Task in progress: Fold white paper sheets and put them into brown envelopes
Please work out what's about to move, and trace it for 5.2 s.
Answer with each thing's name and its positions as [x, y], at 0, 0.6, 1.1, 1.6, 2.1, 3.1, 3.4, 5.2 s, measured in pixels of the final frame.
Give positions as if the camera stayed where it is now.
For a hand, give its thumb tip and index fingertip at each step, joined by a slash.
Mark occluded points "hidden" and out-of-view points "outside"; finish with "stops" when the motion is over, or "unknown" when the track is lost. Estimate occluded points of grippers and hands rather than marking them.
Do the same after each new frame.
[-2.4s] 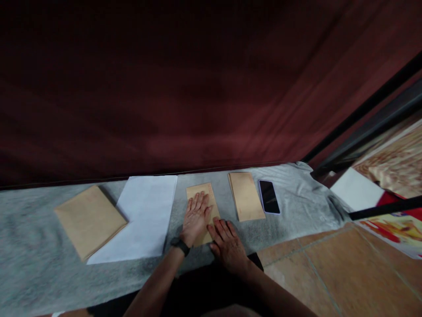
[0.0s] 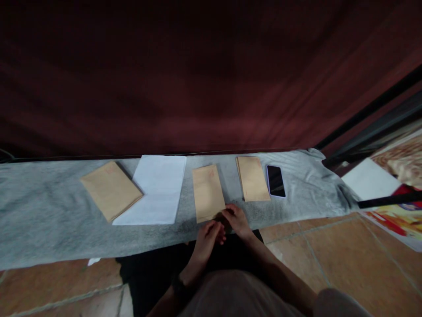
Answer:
brown envelope: [208, 193] [209, 192] [208, 194] [209, 189] [210, 191] [251, 176] stops
left hand: [220, 220]/[223, 225] [216, 228]/[219, 211] [221, 194]/[219, 180] [214, 208]/[216, 194] [205, 211]/[195, 201] [251, 201]/[247, 197] [249, 197]/[246, 194] unknown
right hand: [224, 211]/[221, 212] [223, 223]/[217, 212] [219, 231]/[215, 215] [216, 226]/[214, 213] [212, 226]/[213, 212] [262, 200]/[260, 198] [271, 201]/[272, 200] [254, 172]/[256, 177]

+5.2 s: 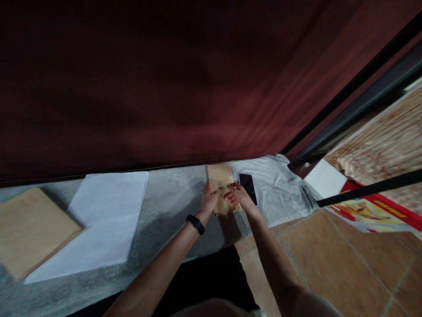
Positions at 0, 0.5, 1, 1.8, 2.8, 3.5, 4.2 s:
white paper sheet: [102, 221] [102, 221] [102, 221] [102, 221] [102, 221] [102, 221] [93, 226]
right hand: [225, 184]/[228, 188] [226, 187]/[230, 183] [239, 211]/[233, 209] [229, 225]/[224, 218] [229, 222]/[224, 216] [231, 224]/[225, 220] [184, 245]/[171, 239]

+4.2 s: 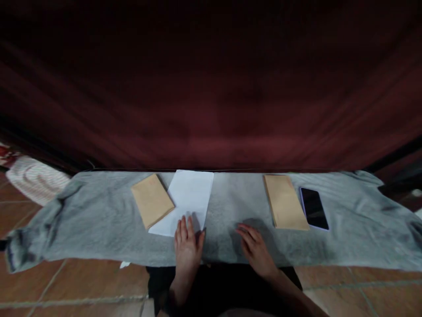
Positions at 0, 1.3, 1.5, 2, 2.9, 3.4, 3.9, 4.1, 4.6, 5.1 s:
white paper sheet: [186, 203] [230, 212] [238, 211] stops
left hand: [203, 232]/[193, 216] [257, 258]/[253, 243] [248, 253]/[244, 234] [236, 241]/[236, 229] [232, 192]/[226, 182] [238, 194]/[237, 183] [232, 187]/[227, 177] [235, 196]/[230, 187] [236, 228]/[235, 213] [231, 242]/[223, 223]
right hand: [245, 241]/[235, 231] [252, 220]/[251, 215] [258, 221]/[256, 214] [254, 220]/[255, 204] [243, 221]/[244, 205] [244, 207]/[244, 195] [242, 190]/[247, 181] [242, 191]/[247, 181] [236, 205]/[239, 193] [251, 234]/[252, 218]

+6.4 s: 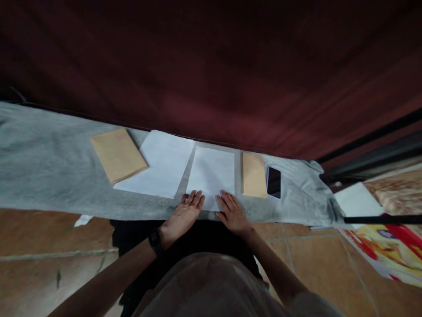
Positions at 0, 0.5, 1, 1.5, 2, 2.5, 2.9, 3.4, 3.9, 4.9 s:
white paper sheet: [212, 178] [212, 181] [212, 190] [212, 185] [213, 182] [212, 179] stops
left hand: [193, 210]/[208, 201] [194, 212]/[200, 208] [179, 213]/[197, 205] [186, 201]/[190, 198] [190, 193]/[189, 195] [192, 180]/[189, 184] [192, 178]/[189, 179] [193, 176]/[190, 178] [211, 181]/[211, 173] [211, 181]/[212, 169]
right hand: [218, 214]/[217, 198] [233, 211]/[223, 200] [233, 219]/[223, 210] [233, 207]/[227, 202] [233, 197]/[232, 194] [233, 188]/[237, 179] [231, 185]/[234, 178] [214, 182]/[219, 171] [214, 186]/[219, 174] [220, 178]/[226, 169]

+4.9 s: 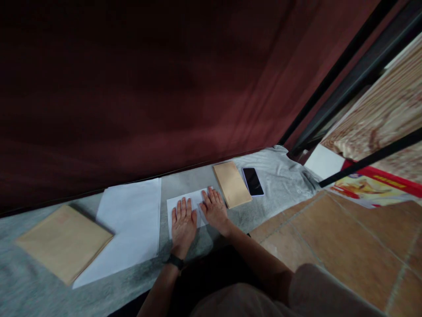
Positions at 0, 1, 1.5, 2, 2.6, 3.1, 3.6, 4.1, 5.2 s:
white paper sheet: [191, 212] [188, 209] [187, 209] [197, 211] [195, 219] stops
left hand: [193, 213]/[190, 200] [174, 216]/[170, 212] [168, 218]/[167, 219] [189, 240]/[197, 222] [189, 252]/[200, 238] [191, 253]/[200, 238] [199, 251]/[201, 237] [197, 231]/[188, 215] [205, 253]/[200, 231]
right hand: [201, 205]/[204, 192] [200, 204]/[204, 191] [202, 205]/[205, 191] [207, 213]/[199, 209] [187, 232]/[179, 226] [189, 197]/[185, 188] [200, 224]/[194, 212] [202, 222]/[197, 210] [213, 234]/[206, 219]

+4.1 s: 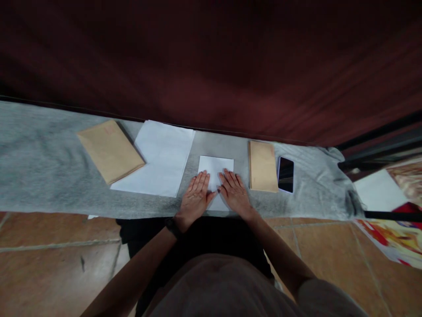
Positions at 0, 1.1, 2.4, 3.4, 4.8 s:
left hand: [214, 193]/[210, 176] [215, 215]/[216, 195] [210, 210]/[216, 197] [224, 177]/[228, 166] [197, 180]/[194, 184]
right hand: [221, 188]/[219, 175] [227, 203]/[226, 187] [223, 212]/[218, 198] [225, 212]/[219, 198] [244, 180]/[238, 181]

